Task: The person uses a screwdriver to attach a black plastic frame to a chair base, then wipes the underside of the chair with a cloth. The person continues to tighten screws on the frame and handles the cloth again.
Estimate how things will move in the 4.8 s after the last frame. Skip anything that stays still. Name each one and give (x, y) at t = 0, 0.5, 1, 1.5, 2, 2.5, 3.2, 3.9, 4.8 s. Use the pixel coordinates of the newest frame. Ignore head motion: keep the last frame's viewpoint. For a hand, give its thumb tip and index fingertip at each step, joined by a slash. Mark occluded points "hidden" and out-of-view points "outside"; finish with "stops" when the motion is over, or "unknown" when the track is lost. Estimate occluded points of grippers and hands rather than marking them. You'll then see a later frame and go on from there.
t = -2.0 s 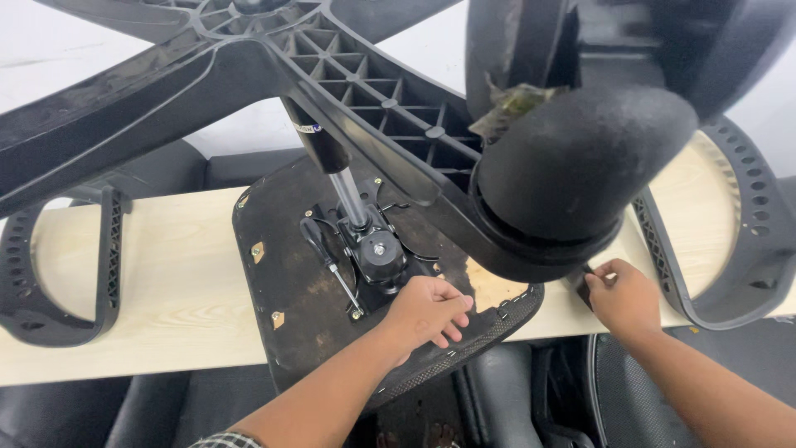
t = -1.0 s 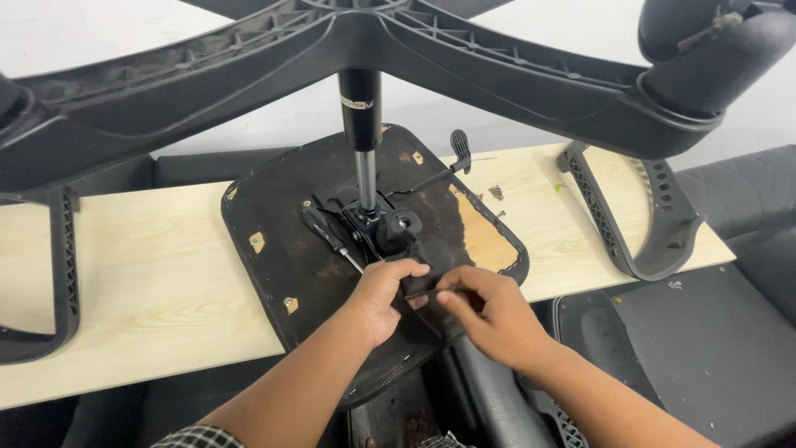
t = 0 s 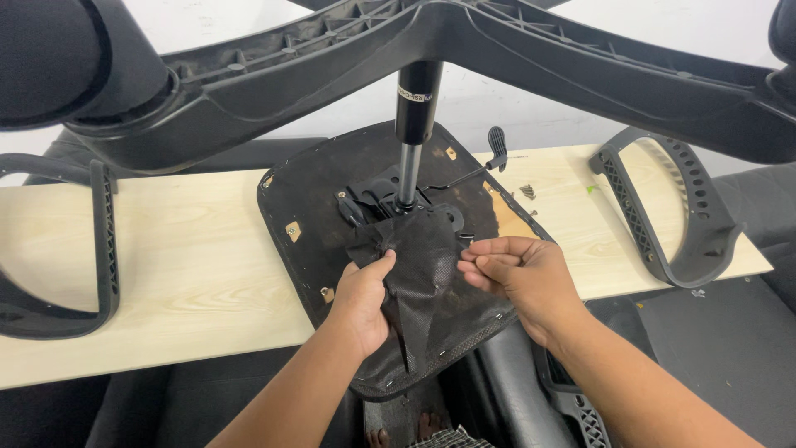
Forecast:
black fabric scrap: (417, 268) (413, 275) (421, 283) (430, 290) (439, 306) (441, 310) (457, 283) (469, 266) (471, 262)
left hand: (390, 248)/(402, 248) (394, 247)/(405, 249) (412, 256)/(405, 265) (440, 263)/(433, 261) (451, 275)/(410, 274) (454, 280)/(395, 265) (457, 269)/(458, 265) (468, 276)/(433, 281) (463, 283)/(424, 294)
right hand: (481, 257)/(473, 250) (462, 247)/(460, 254) (461, 266)/(449, 260) (462, 261)/(458, 256) (457, 282)/(454, 276) (457, 285)/(461, 278) (468, 275)/(468, 258) (477, 285)/(492, 270) (483, 282)/(509, 255)

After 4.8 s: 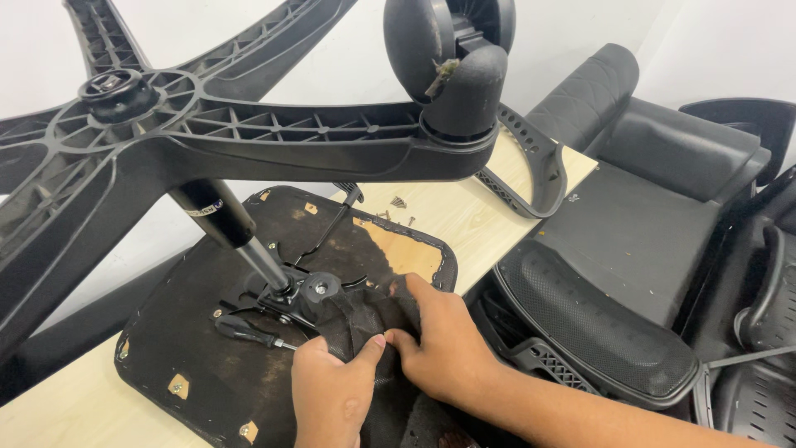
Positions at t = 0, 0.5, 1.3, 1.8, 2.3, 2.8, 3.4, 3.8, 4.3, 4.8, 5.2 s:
black fabric scrap: (373, 319) (377, 326) (368, 331) (364, 329) (366, 335) (354, 336) (349, 336) (342, 345) (350, 357) (349, 355) (348, 349)
left hand: (379, 337)/(348, 374) (383, 343)/(352, 375) (374, 349)/(345, 384) (369, 348)/(366, 342) (365, 338)/(354, 343) (357, 344)/(334, 362) (350, 350)/(323, 356) (344, 347)/(306, 347) (351, 357)/(347, 345) (352, 354)/(337, 349) (351, 355)/(335, 354)
right hand: (392, 335)/(400, 295) (389, 344)/(408, 320) (382, 351)/(411, 330) (376, 345)/(400, 317) (375, 333)/(379, 311) (367, 340)/(359, 319) (366, 347)/(374, 325) (358, 350)/(370, 333) (362, 351)/(372, 340) (362, 351)/(379, 342) (364, 348)/(376, 336)

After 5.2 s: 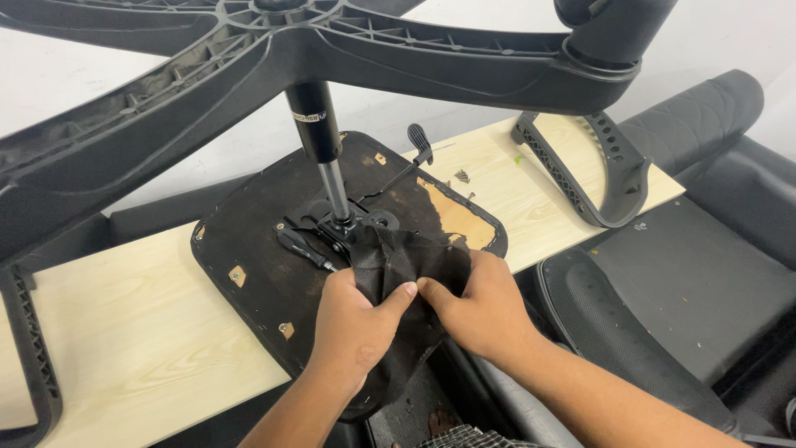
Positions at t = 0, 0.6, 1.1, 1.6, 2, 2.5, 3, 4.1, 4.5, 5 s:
black fabric scrap: (409, 280) (414, 272) (411, 260) (402, 273) (402, 283) (396, 287) (398, 286) (411, 306) (421, 307) (418, 287)
left hand: (412, 286)/(394, 283) (409, 277)/(408, 271) (409, 266)/(404, 265) (403, 281)/(379, 313) (403, 279)/(399, 273) (400, 269)/(377, 280) (397, 281)/(380, 287) (399, 294)/(390, 283) (419, 287)/(401, 273) (390, 263)/(366, 275)
right hand: (425, 282)/(437, 278) (425, 278)/(424, 257) (424, 264)/(429, 251) (412, 279)/(422, 274) (419, 261)/(415, 256) (411, 268)/(410, 260) (412, 274)/(408, 267) (422, 283)/(414, 278) (432, 277)/(423, 280) (435, 299)/(451, 309)

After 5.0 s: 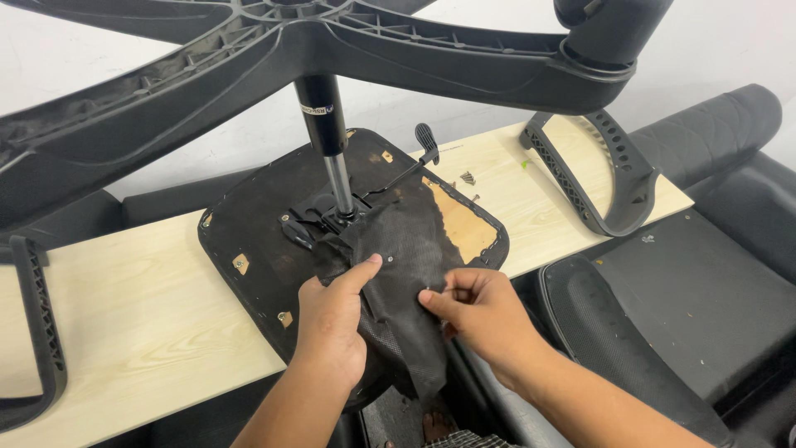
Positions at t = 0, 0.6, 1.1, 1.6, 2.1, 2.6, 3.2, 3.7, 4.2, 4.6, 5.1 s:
black fabric scrap: (400, 281) (424, 270) (459, 246) (506, 246) (532, 194) (509, 208) (505, 198) (519, 213) stops
black-handled screwdriver: (300, 235) (300, 235) (300, 235) (300, 235) (300, 235) (300, 235) (300, 235) (300, 235) (300, 235) (326, 266) (311, 261)
left hand: (376, 258)/(355, 270) (403, 260)/(398, 261) (402, 235)/(410, 233) (441, 234)/(435, 225) (460, 229)/(452, 226) (410, 237)/(430, 245) (418, 259)/(407, 274) (300, 318)/(298, 333) (323, 367)/(291, 340) (339, 367)/(312, 335) (359, 364)/(332, 340)
right hand: (420, 295)/(436, 305) (462, 271)/(461, 272) (496, 241)/(488, 234) (535, 235)/(525, 221) (552, 182)/(544, 168) (533, 215)/(524, 203) (508, 218)/(513, 195) (403, 265)/(398, 252) (356, 334)/(353, 304) (368, 313)/(364, 307) (372, 300)/(355, 290)

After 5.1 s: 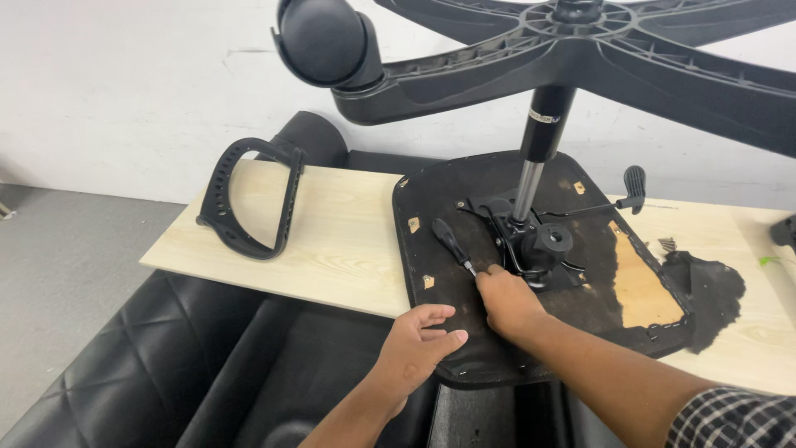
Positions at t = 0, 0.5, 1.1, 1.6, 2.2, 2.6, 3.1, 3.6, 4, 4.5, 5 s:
black-handled screwdriver: (458, 253) (462, 261) (398, 397) outside outside outside outside outside outside outside outside
left hand: (463, 337)/(449, 312) (407, 329)/(381, 299) outside/(303, 399) outside outside outside outside outside outside outside outside
right hand: (495, 307)/(484, 291) (481, 310)/(490, 295) outside outside outside outside outside outside outside outside outside

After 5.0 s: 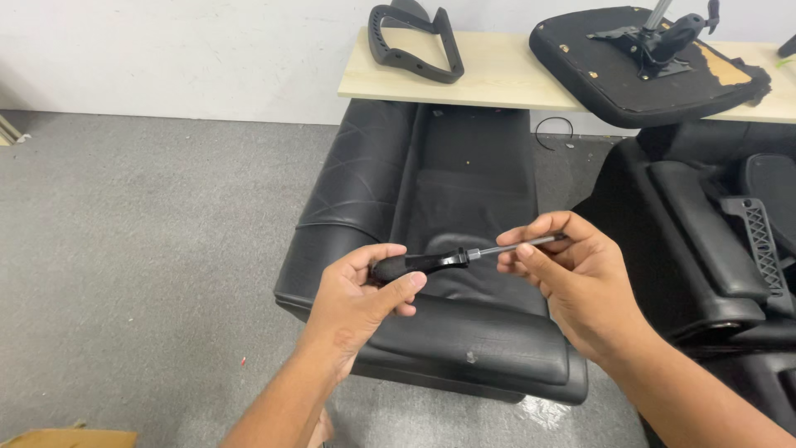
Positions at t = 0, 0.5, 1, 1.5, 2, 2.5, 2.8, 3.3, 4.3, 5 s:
black-handled screwdriver: (458, 258) (308, 216) (186, 182) (216, 102) (292, 51) (380, 65) (394, 85) (395, 89) (409, 80) (390, 90)
black plastic armrest frame: (415, 44) (415, 44) (415, 44) (415, 44) (415, 44) (415, 44) (415, 44) (404, 53) (375, 48) (379, 62)
left hand: (420, 280)/(405, 257) (277, 246)/(290, 234) (167, 226)/(198, 207) (208, 105)/(230, 130) (262, 59)/(272, 75) (307, 41)/(310, 55) (321, 43)/(321, 56) (350, 59)/(356, 77) (351, 98)/(365, 88) (352, 85)/(357, 92)
right hand: (522, 245)/(524, 229) (307, 218)/(317, 206) (172, 185)/(184, 190) (204, 110)/(203, 125) (293, 53)/(289, 63) (369, 77)/(376, 82) (384, 98)/(400, 90) (384, 103)/(402, 95) (396, 89)/(403, 98) (379, 97)/(380, 103)

